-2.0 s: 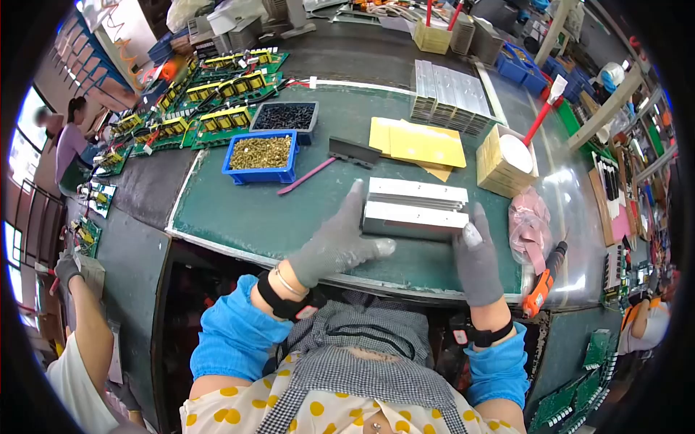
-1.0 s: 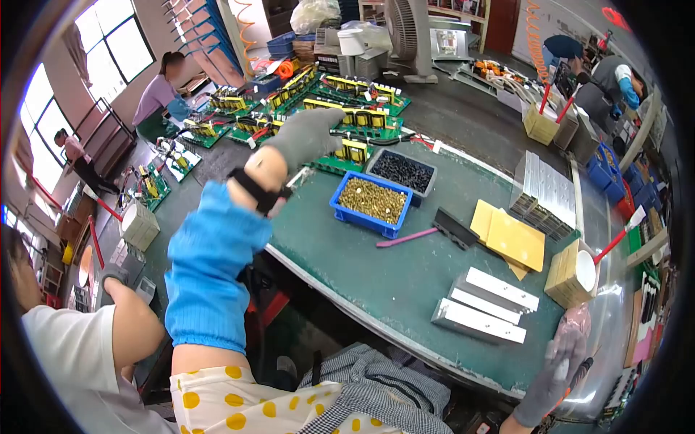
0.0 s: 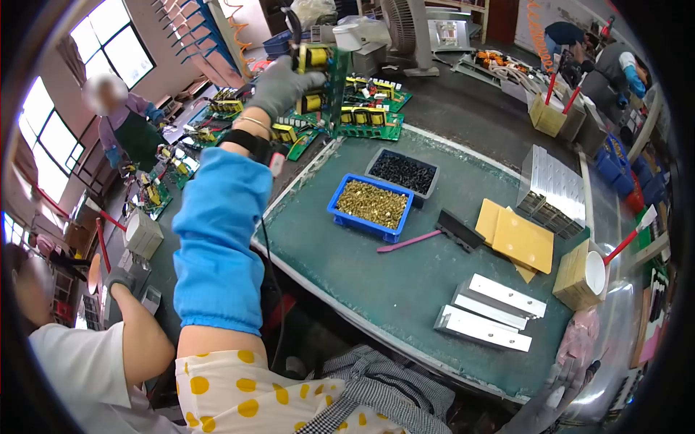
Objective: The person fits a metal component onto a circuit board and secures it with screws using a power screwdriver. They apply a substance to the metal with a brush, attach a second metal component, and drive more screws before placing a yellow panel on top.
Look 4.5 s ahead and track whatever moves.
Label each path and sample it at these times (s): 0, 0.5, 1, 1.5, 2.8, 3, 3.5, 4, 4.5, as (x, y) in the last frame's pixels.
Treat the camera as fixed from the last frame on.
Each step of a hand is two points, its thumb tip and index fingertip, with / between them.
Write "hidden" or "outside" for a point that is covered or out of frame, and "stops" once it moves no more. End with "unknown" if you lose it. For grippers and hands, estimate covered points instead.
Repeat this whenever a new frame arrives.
green circuit board with yellow transformers: (324, 87) (288, 238) (321, 251) (360, 293) (354, 291) (352, 291) (355, 288) (350, 283) (351, 280)
left hand: (322, 82)/(313, 73) (276, 211)/(265, 213) (296, 239)/(312, 224) (332, 297)/(337, 278) (326, 298)/(328, 269) (326, 297)/(324, 270) (320, 295)/(329, 269) (327, 289)/(327, 266) (351, 299)/(341, 269)
right hand: (563, 378)/(583, 363) (559, 403)/(571, 381) (547, 423)/(563, 392) (407, 383)/(407, 363) (355, 306)/(378, 294) (354, 309)/(373, 298) (373, 295)/(387, 283) (358, 292)/(370, 279) (359, 293)/(370, 283)

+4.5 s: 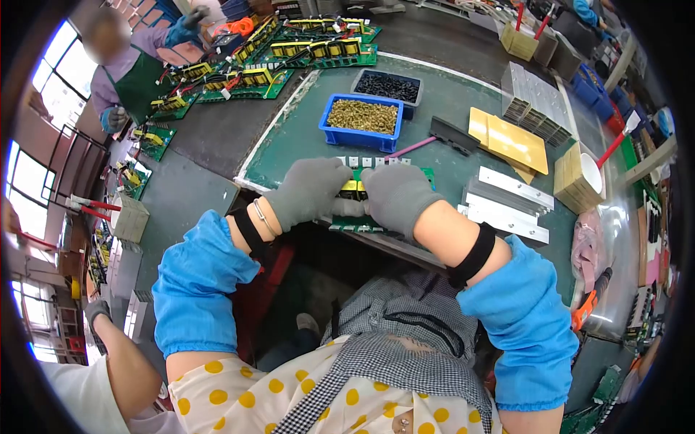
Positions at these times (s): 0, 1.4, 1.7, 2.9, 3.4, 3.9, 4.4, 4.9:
green circuit board with yellow transformers: (356, 195) (392, 202) (381, 197) (351, 193) (357, 178) (554, 158) (545, 205) (534, 211)
left hand: (361, 212)/(343, 184) (390, 207)/(381, 184) (369, 209)/(373, 167) (352, 209)/(346, 173) (315, 188)/(310, 153) (491, 91)/(499, 129) (510, 162)/(508, 197) (402, 94)/(394, 96)
right hand: (369, 203)/(377, 192) (400, 198)/(402, 183) (393, 195)/(401, 171) (370, 195)/(370, 189) (470, 184)/(453, 148) (607, 192)/(598, 181) (584, 205)/(578, 202) (573, 215)/(564, 217)

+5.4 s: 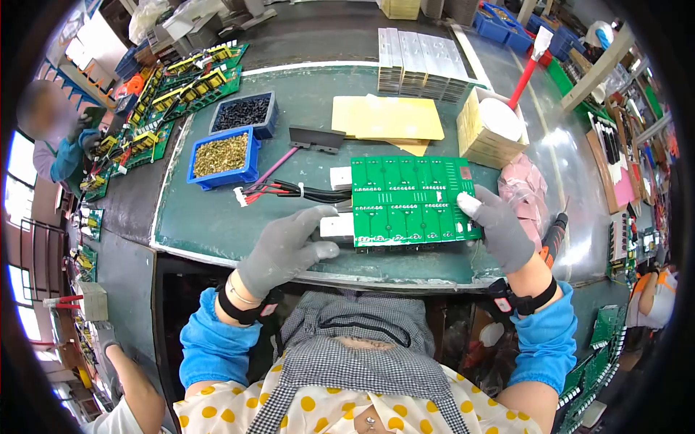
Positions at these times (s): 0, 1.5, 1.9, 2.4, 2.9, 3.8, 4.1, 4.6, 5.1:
orange and black power screwdriver: (553, 239) (553, 239) (553, 239) (544, 260) (617, 283) (587, 302) (596, 301) (592, 264) (596, 243)
left hand: (331, 252)/(330, 212) (280, 226)/(268, 191) (249, 152)/(242, 135) (217, 139)/(220, 139) (188, 133)/(191, 133) (383, 237)/(399, 234) (382, 227)/(398, 236) (393, 225)/(398, 215) (382, 231)/(389, 195)
right hand: (463, 197)/(451, 200) (489, 212)/(495, 181) (567, 259)/(578, 242) (547, 254)/(544, 240) (614, 244)/(620, 227) (622, 335)/(626, 197) (626, 331)/(632, 203) (627, 282)/(614, 206) (623, 256)/(586, 195)

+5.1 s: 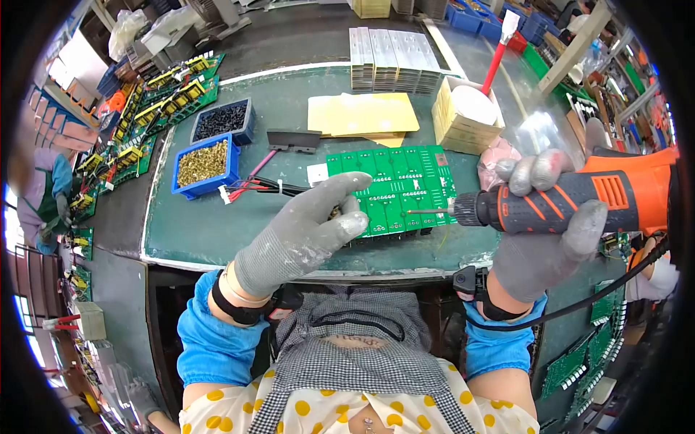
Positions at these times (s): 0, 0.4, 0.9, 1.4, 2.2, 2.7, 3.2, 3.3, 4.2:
orange and black power screwdriver: (570, 201) (555, 162) (504, 76) (501, 73) (601, 243) (586, 200) (564, 179) (554, 185) (548, 180)
left hand: (358, 221)/(363, 186) (381, 194)/(387, 187) (391, 211)/(382, 205) (359, 197)/(376, 184) (369, 230)/(386, 229) (380, 231)/(379, 226) (352, 235)/(357, 225) (346, 224)/(356, 222) (313, 193)/(317, 173)
right hand: (606, 216)/(558, 161) (549, 183)/(481, 100) (446, 122)/(427, 49) (583, 49)/outside (649, 269)/(630, 161) (638, 210)/(599, 130) (627, 180)/(586, 114) (621, 182)/(572, 107) (602, 184)/(548, 94)

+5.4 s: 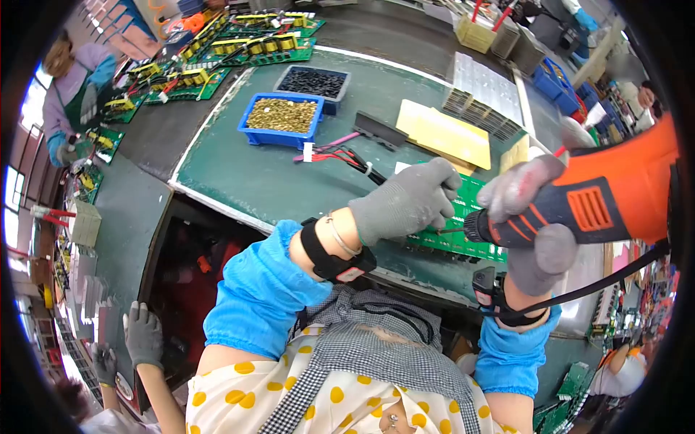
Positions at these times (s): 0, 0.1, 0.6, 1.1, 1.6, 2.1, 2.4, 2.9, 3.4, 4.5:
orange and black power screwdriver: (581, 204) (584, 207) (591, 179) (591, 202) (600, 175) (599, 188) (577, 137) (586, 144) (623, 306) (612, 287)
left hand: (449, 212)/(451, 194) (449, 200)/(453, 190) (379, 196)/(387, 190) (379, 216)/(380, 213) (391, 220)/(392, 204) (406, 243)/(399, 208) (409, 244)/(404, 205) (416, 191)/(423, 174) (455, 256)/(464, 241) (462, 258)/(475, 240)
right hand: (544, 233)/(521, 157) (535, 245)/(512, 177) (558, 254)/(529, 92) (503, 255)/(511, 115) (569, 214)/(552, 102) (503, 242)/(527, 170) (535, 160)/(529, 97) (558, 187)/(528, 110) (645, 340)/(659, 239) (645, 309)/(632, 253)

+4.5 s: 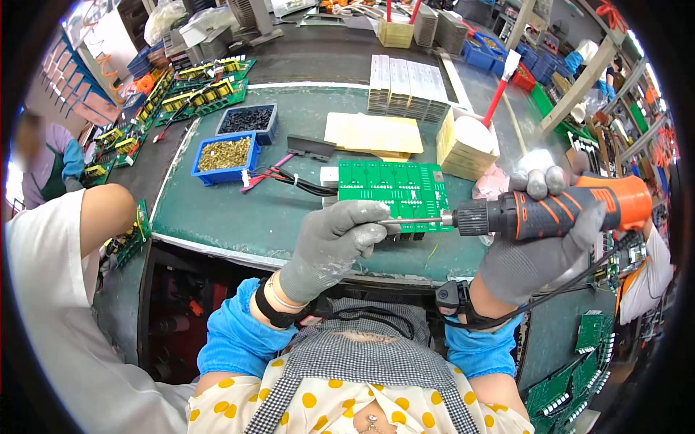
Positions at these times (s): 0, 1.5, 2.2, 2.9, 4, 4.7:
orange and black power screwdriver: (556, 212) (550, 214) (477, 207) (479, 201) (509, 118) (441, 51)
left hand: (377, 232)/(386, 213) (378, 226)/(378, 185) (337, 210)/(348, 157) (343, 209)/(348, 158) (293, 156)/(306, 137) (312, 149)/(326, 149)
right hand: (612, 218)/(569, 168) (592, 223)/(571, 167) (520, 196)/(482, 182) (516, 187)/(485, 177) (496, 108)/(510, 81) (411, 68)/(412, 62)

